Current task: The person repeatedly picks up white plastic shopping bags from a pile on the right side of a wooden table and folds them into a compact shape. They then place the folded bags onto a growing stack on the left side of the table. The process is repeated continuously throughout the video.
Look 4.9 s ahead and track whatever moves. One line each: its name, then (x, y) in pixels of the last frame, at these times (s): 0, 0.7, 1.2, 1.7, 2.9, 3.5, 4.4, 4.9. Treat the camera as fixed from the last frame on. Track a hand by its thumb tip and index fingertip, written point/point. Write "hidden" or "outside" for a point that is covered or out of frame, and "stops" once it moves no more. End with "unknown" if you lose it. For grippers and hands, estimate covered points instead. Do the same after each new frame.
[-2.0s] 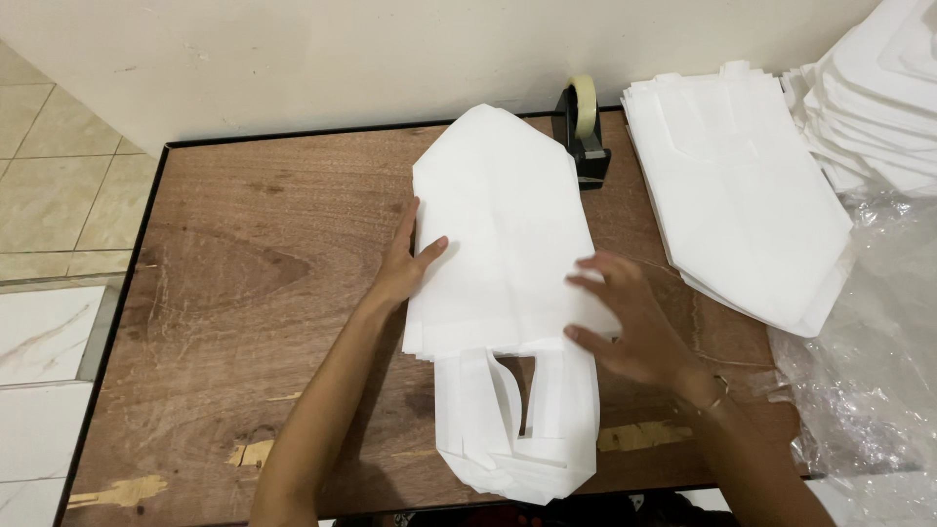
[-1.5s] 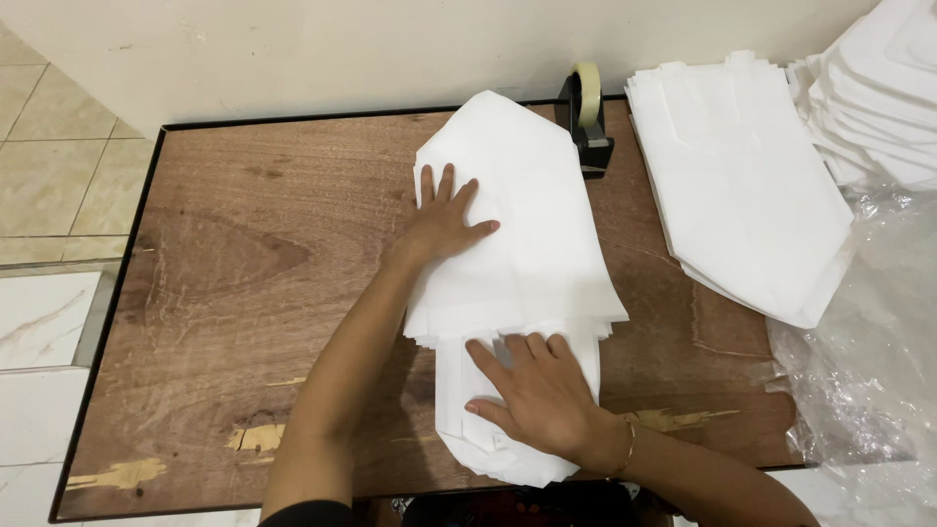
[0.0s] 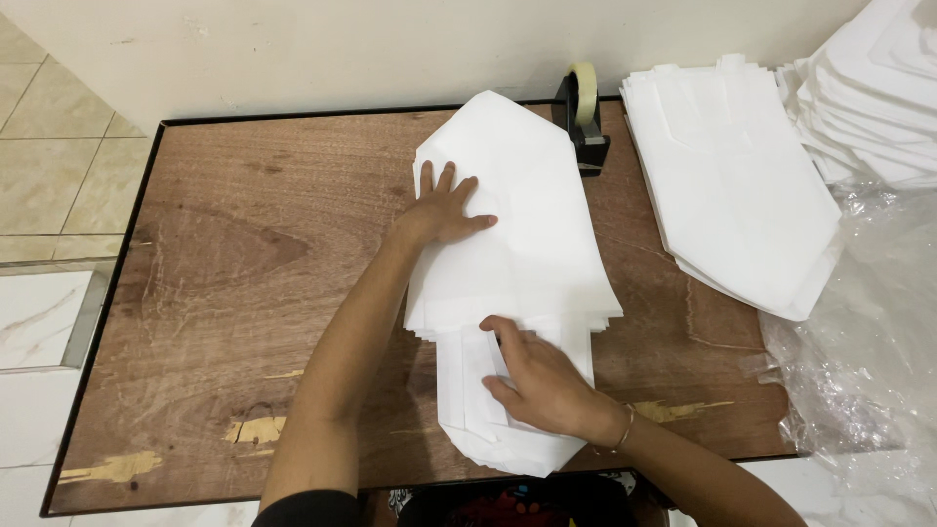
white tote bag: (731, 181) (731, 181) (731, 181) (731, 181) (746, 184) (830, 96) (587, 73) (500, 204)
left hand: (494, 219)/(473, 179) (486, 197)/(453, 153) (421, 197)/(411, 180) (575, 176)/(564, 138) (696, 207)/(664, 200) (628, 88)/(684, 115) (493, 56)/outside (432, 202)/(429, 178)
right hand: (484, 380)/(480, 332) (566, 294)/(557, 253) (584, 214)/(584, 203) (763, 181)/(789, 174) (853, 195)/(856, 193) outside (795, 206)/(637, 165) (567, 364)/(591, 287)

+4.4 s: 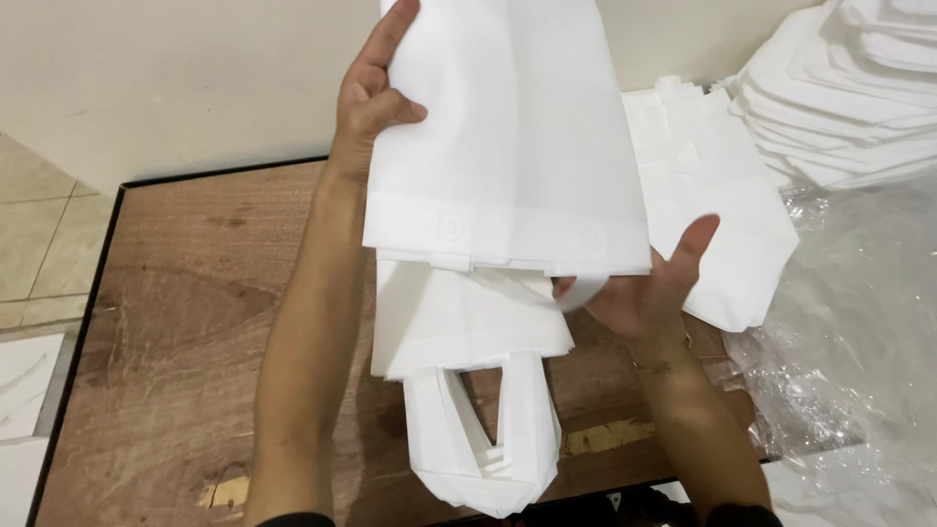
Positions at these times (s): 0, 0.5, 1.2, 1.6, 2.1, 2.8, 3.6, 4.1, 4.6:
white tote bag: (505, 124) (452, 243) (462, 255) stops
white tote bag: (710, 198) (710, 198) (710, 198) (710, 198) (710, 198) (710, 198) (694, 126) (592, 168) (474, 153)
left hand: (418, 113)/(416, 3) (390, 244)/(385, 220) (401, 263)/(394, 234) (393, 224)/(369, 209) (403, 217)/(360, 185) (628, 228)/(615, 194) (576, 157)/(576, 145) (485, 110)/(479, 94) (376, 135)/(356, 62)
right hand: (716, 230)/(568, 202) (526, 399)/(545, 318) (583, 470)/(542, 398) (525, 249)/(542, 223) (502, 283)/(526, 218) (730, 220)/(775, 189) (790, 185)/(802, 187) (707, 170)/(704, 131) (583, 323)/(551, 305)

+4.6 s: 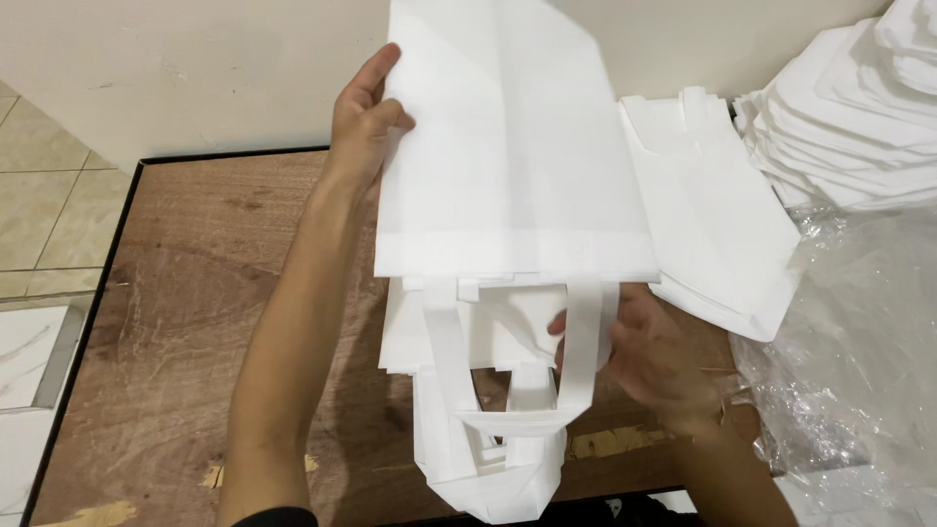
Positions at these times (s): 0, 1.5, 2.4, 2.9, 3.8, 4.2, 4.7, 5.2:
white tote bag: (509, 146) (479, 254) (491, 259) (491, 259) (491, 259) (491, 259) (491, 259) hidden
white tote bag: (710, 205) (710, 205) (710, 205) (709, 197) (834, 115) (514, 197) (477, 224) (474, 262)
left hand: (408, 123)/(393, 49) (488, 227)/(465, 185) (661, 224)/(630, 186) (647, 235)/(626, 210) (563, 116)/(587, 121) (423, 135)/(419, 100) (402, 155)/(394, 126) (406, 218)/(401, 197)
right hand: (607, 322)/(574, 302) (503, 313)/(509, 261) (743, 221)/(772, 211) (747, 244)/(786, 223) (805, 198)/(742, 156) (715, 247)/(633, 165) (582, 400)/(546, 345) (534, 492)/(517, 448)

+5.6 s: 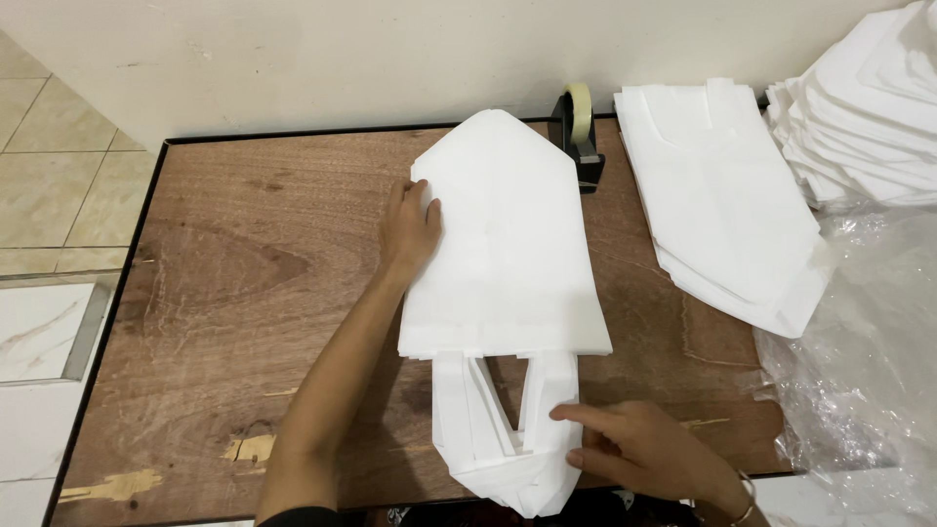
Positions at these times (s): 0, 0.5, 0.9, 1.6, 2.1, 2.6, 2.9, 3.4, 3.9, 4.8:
white tote bag: (714, 195) (714, 195) (714, 195) (714, 195) (714, 195) (714, 195) (737, 185) (831, 126) (712, 113) (559, 127)
left hand: (433, 201)/(427, 189) (442, 208)/(419, 188) (415, 206)/(413, 193) (509, 194)/(489, 149) (544, 195)/(524, 153) (684, 218)/(646, 201) (661, 213)/(653, 201) (688, 158)/(713, 153) (482, 39)/(489, 20) (435, 57)/(420, 9)
right hand: (571, 458)/(553, 419) (513, 305)/(516, 256) (555, 231)/(573, 198) (505, 323)/(495, 252) (624, 242)/(624, 209) (760, 228)/(796, 212) (757, 236)/(789, 216) (906, 163)/(834, 155) (781, 170)/(754, 130) (756, 364)/(654, 300)

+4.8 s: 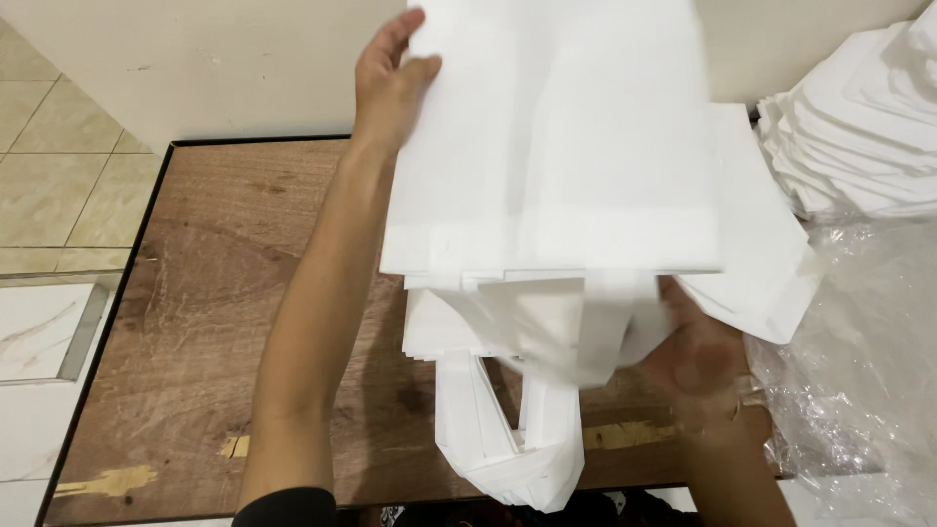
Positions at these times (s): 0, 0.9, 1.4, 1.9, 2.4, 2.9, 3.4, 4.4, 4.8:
white tote bag: (553, 132) (501, 236) (502, 244) (502, 244) (502, 244) (502, 244) (502, 244) (502, 244) hidden
white tote bag: (747, 220) (747, 220) (747, 220) (747, 220) (735, 189) (747, 184) (711, 143) (517, 213) (499, 237)
left hand: (437, 65)/(424, 20) (438, 221)/(430, 190) (530, 242)/(520, 201) (680, 240)/(653, 203) (662, 224)/(654, 208) (676, 202)/(667, 184) (539, 99)/(575, 75) (437, 157)/(436, 123) (442, 191)/(432, 168)
right hand: (738, 356)/(641, 295) (598, 448)/(583, 396) (549, 316)/(542, 293) (750, 236)/(792, 224) (771, 240)/(795, 227) (787, 208)/(802, 185) (756, 172)/(746, 142) (588, 396)/(628, 299) (554, 456)/(539, 423)

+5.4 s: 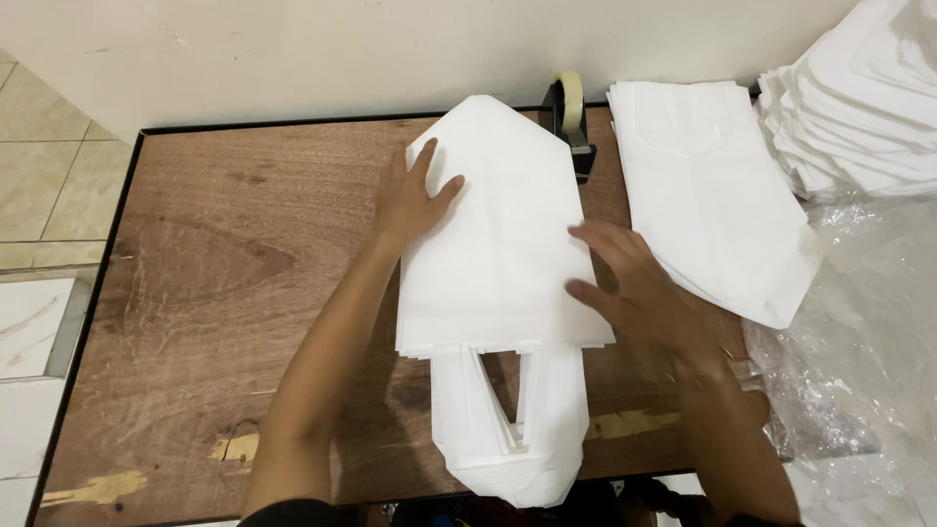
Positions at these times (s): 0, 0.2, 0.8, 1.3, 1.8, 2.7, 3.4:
white tote bag: (706, 193) (706, 193) (706, 193) (706, 193) (726, 181) (616, 114) (497, 228)
left hand: (459, 174)/(427, 145) (454, 185)/(426, 157) (495, 203)/(481, 167) (683, 191)/(638, 147) (670, 184)/(667, 153) (450, 44)/outside (425, 187)/(414, 145)
right hand: (567, 288)/(570, 238) (526, 258)/(531, 220) (509, 299)/(494, 269) (746, 217)/(782, 202) (741, 228)/(767, 211) (772, 192)/(727, 174) (581, 436)/(576, 383)

